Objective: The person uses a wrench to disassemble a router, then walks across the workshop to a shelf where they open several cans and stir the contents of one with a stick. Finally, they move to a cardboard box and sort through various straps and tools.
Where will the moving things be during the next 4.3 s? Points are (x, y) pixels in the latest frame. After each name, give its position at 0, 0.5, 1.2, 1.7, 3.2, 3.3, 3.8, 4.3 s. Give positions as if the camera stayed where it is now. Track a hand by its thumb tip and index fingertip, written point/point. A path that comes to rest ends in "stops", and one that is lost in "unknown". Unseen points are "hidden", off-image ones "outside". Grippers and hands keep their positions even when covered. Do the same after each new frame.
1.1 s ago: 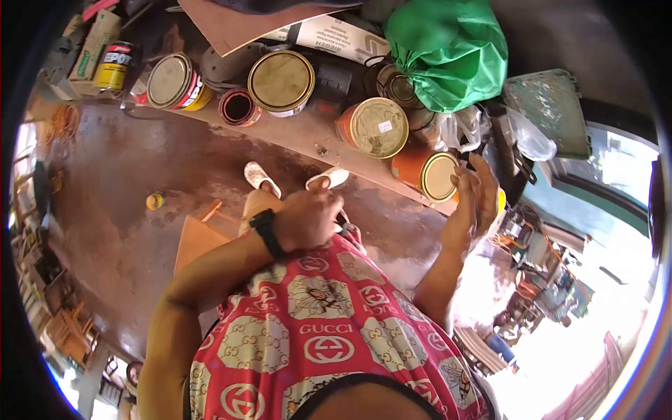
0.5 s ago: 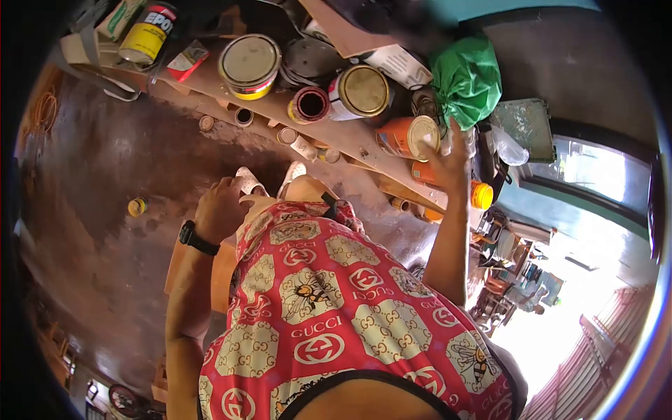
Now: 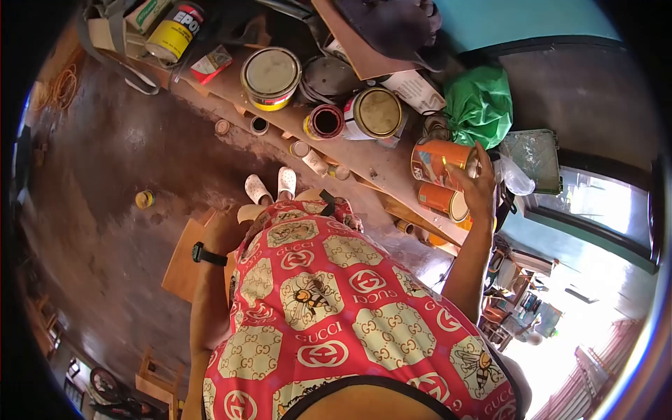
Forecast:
orange paint can with a gold lid: (444, 165) (436, 170) (405, 164) stops
left hand: (249, 220)/(239, 208) (254, 201)/(246, 188) (220, 221)/(216, 225) (218, 240)/(218, 246) (145, 200)/(146, 198) (146, 198)/(147, 197) (149, 194)/(152, 192) (136, 142)/(138, 146)
right hand: (452, 166)/(478, 141) (479, 176)/(464, 158) (398, 174)/(431, 140) (379, 161)/(406, 124) (149, 133)/(159, 124) (154, 131)/(166, 122) (87, 117)/(96, 111) unknown

